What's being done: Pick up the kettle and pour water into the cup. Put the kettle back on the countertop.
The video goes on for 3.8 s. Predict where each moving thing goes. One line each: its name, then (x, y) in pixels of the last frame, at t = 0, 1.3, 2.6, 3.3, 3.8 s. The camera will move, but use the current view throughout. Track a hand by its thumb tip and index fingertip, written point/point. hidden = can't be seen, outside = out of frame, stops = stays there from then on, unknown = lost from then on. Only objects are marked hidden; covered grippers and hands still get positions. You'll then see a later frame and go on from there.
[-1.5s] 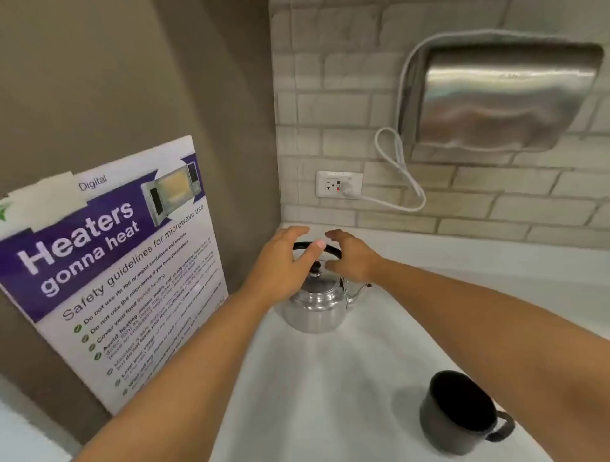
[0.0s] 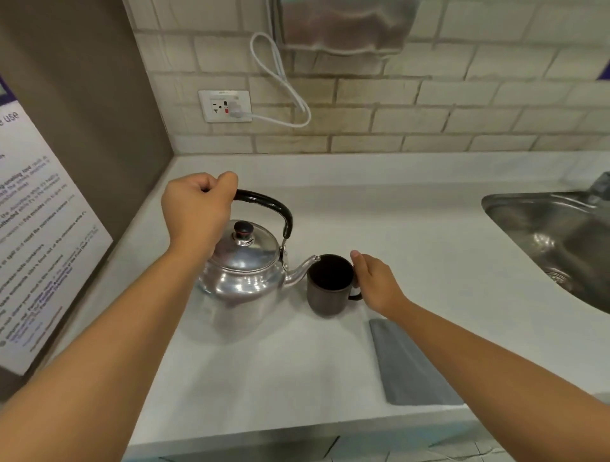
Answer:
silver kettle with black handle: (242, 276) (238, 246) (243, 267) (206, 221) (210, 218)
left hand: (227, 183)/(216, 207) (268, 153)/(255, 174) (234, 172)/(222, 196) (177, 156)/(177, 172) (189, 165)/(188, 179)
right hand: (355, 250)/(354, 279) (351, 250)/(362, 276) (350, 250)/(361, 277) (215, 166)/(220, 173) (221, 170)/(225, 172)

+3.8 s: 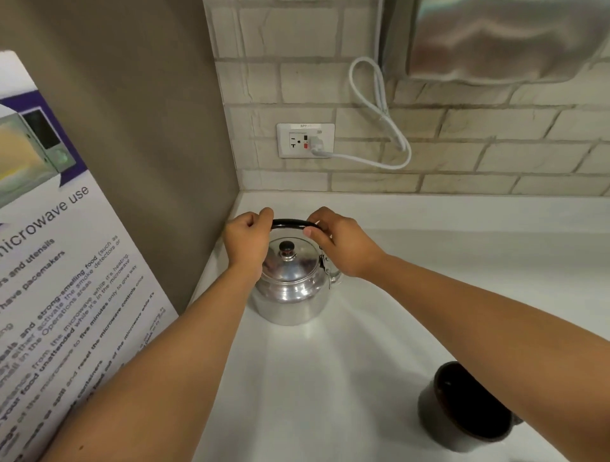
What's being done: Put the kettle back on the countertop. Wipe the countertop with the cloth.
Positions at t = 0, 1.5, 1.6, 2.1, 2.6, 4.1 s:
silver kettle with black handle: (289, 284) (286, 268) stops
gray folded cloth: outside outside outside (563, 451) outside outside
left hand: (266, 215)/(265, 232) (345, 306)/(338, 289) (367, 374)/(358, 344) outside/(366, 408) outside/(364, 413) outside
right hand: (308, 227)/(310, 227) (431, 306)/(414, 279) (515, 377)/(494, 344) (534, 455)/(530, 400) outside outside

